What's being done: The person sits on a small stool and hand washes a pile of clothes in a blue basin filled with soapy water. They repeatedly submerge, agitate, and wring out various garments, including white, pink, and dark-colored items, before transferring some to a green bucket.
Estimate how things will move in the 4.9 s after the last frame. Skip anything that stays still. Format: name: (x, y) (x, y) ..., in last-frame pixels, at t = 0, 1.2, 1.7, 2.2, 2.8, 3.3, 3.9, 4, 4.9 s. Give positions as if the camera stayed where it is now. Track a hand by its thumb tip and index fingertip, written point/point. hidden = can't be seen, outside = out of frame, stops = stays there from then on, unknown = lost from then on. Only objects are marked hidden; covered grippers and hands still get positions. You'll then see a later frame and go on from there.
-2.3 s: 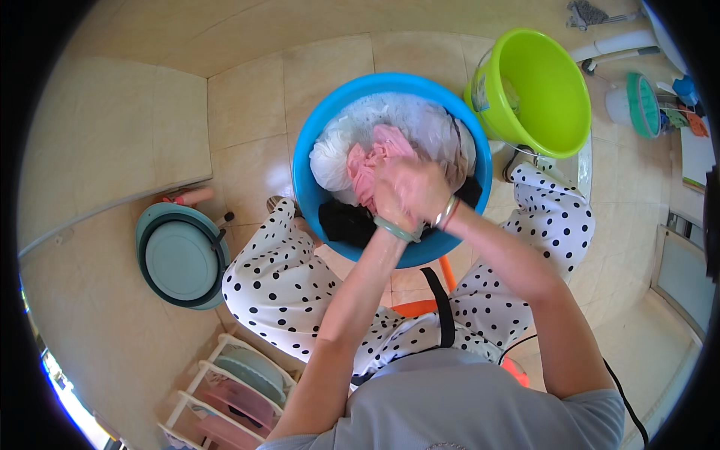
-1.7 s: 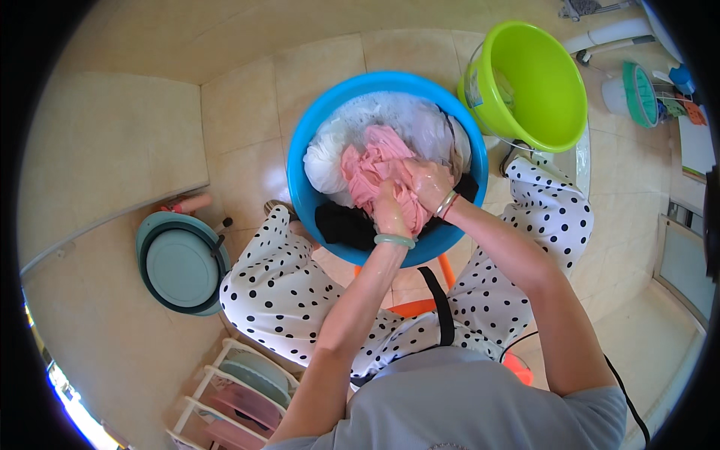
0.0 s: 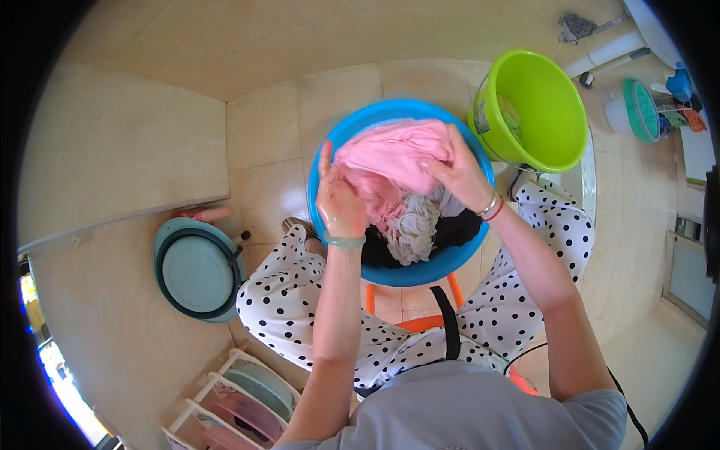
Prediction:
pink garment: (391, 163) (396, 187) (373, 187) (374, 185) (384, 202) (411, 198) (412, 198) (410, 192) (414, 198)
left hand: (353, 168)/(341, 149) (382, 198)/(396, 191) (316, 174)/(335, 163) (332, 174)/(327, 164) (375, 197)/(375, 173) (395, 183)/(405, 176) (392, 192)/(415, 185) (390, 189)/(414, 180) (385, 189)/(418, 177)
right hand: (421, 162)/(425, 135) (387, 214)/(391, 211) (410, 201)/(416, 196) (411, 189)/(403, 177) (419, 209)/(418, 187) (385, 251)/(368, 233) (395, 205)/(403, 205) (385, 221)/(389, 215) (374, 237)/(383, 232)

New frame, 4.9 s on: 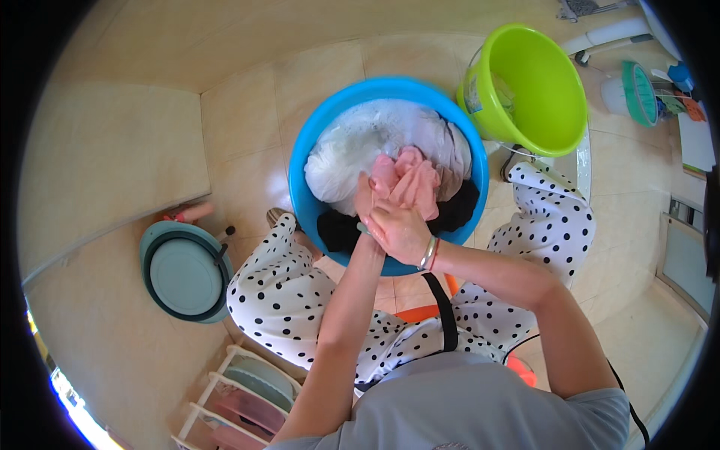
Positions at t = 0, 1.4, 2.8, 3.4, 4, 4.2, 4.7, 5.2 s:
pink garment: (406, 181) (397, 177) (384, 189) (384, 187) (403, 168) (396, 166) (398, 186) (385, 195)
left hand: (375, 173)/(409, 159) (392, 188)/(387, 152) (380, 173)/(398, 169) (383, 176)/(395, 167) (373, 172)/(371, 158) (368, 172)/(367, 156) (359, 157)/(372, 140) (386, 168)/(406, 165)
right hand: (366, 223)/(375, 217) (405, 171)/(402, 166) (374, 213)/(376, 203) (379, 200)/(381, 191) (410, 170)/(402, 135) (422, 161)/(417, 138) (376, 242)/(359, 218) (401, 162)/(408, 169)

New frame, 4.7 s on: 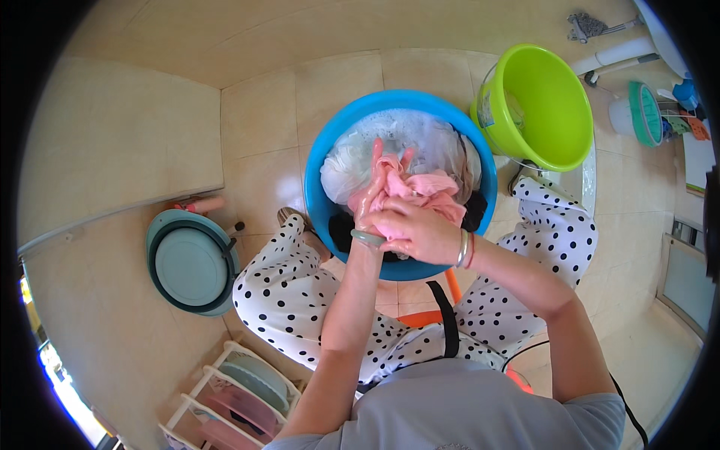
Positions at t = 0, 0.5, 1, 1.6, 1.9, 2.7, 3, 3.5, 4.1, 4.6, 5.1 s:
pink garment: (409, 193) (396, 202) (396, 200) (415, 180) (415, 172) (411, 164) (414, 183) (419, 189) (415, 181) (403, 186) (426, 171)
left hand: (374, 163)/(387, 147) (398, 176)/(418, 174) (400, 184)/(414, 186) (365, 155)/(372, 147) (383, 186)/(377, 177) (370, 166)/(372, 159) (370, 162)/(386, 154) (398, 180)/(412, 175) (379, 183)/(393, 185) (359, 163)/(384, 156) (384, 177)/(368, 153)
right hand: (385, 246)/(370, 223) (414, 171)/(419, 178) (408, 181)/(415, 184) (443, 148)/(444, 150) (429, 184)/(433, 181) (448, 165)/(444, 141) (399, 230)/(390, 208) (407, 178)/(410, 177) (370, 223)/(381, 222) (412, 180)/(418, 168) (459, 140)/(456, 140)

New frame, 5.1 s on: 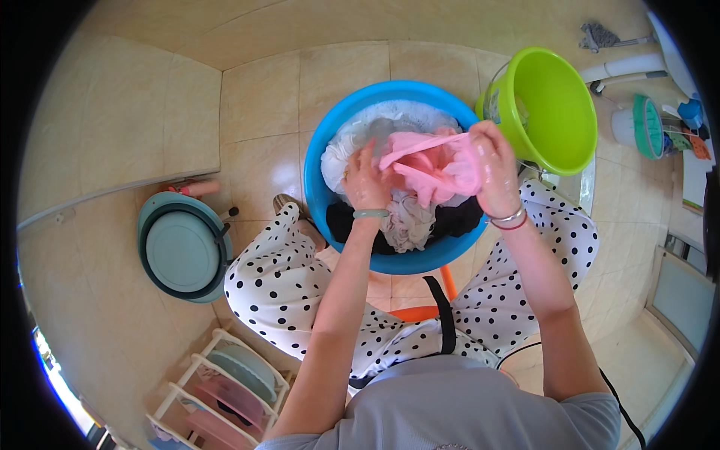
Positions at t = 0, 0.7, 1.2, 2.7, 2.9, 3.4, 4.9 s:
pink garment: (432, 164) (394, 164) (417, 168) (413, 146) (390, 139) (393, 132) (400, 162)
left hand: (387, 168)/(373, 142) (352, 141)/(383, 139) (401, 173)/(415, 162) (410, 139)/(404, 110) (318, 127)/(330, 108) (397, 151)/(389, 129) (420, 183)/(423, 175)
right hand: (470, 135)/(467, 134) (407, 173)/(405, 149) (408, 177)/(411, 171) (417, 180)/(426, 141) (457, 131)/(447, 119) (400, 139)/(395, 115) (402, 193)/(402, 187)

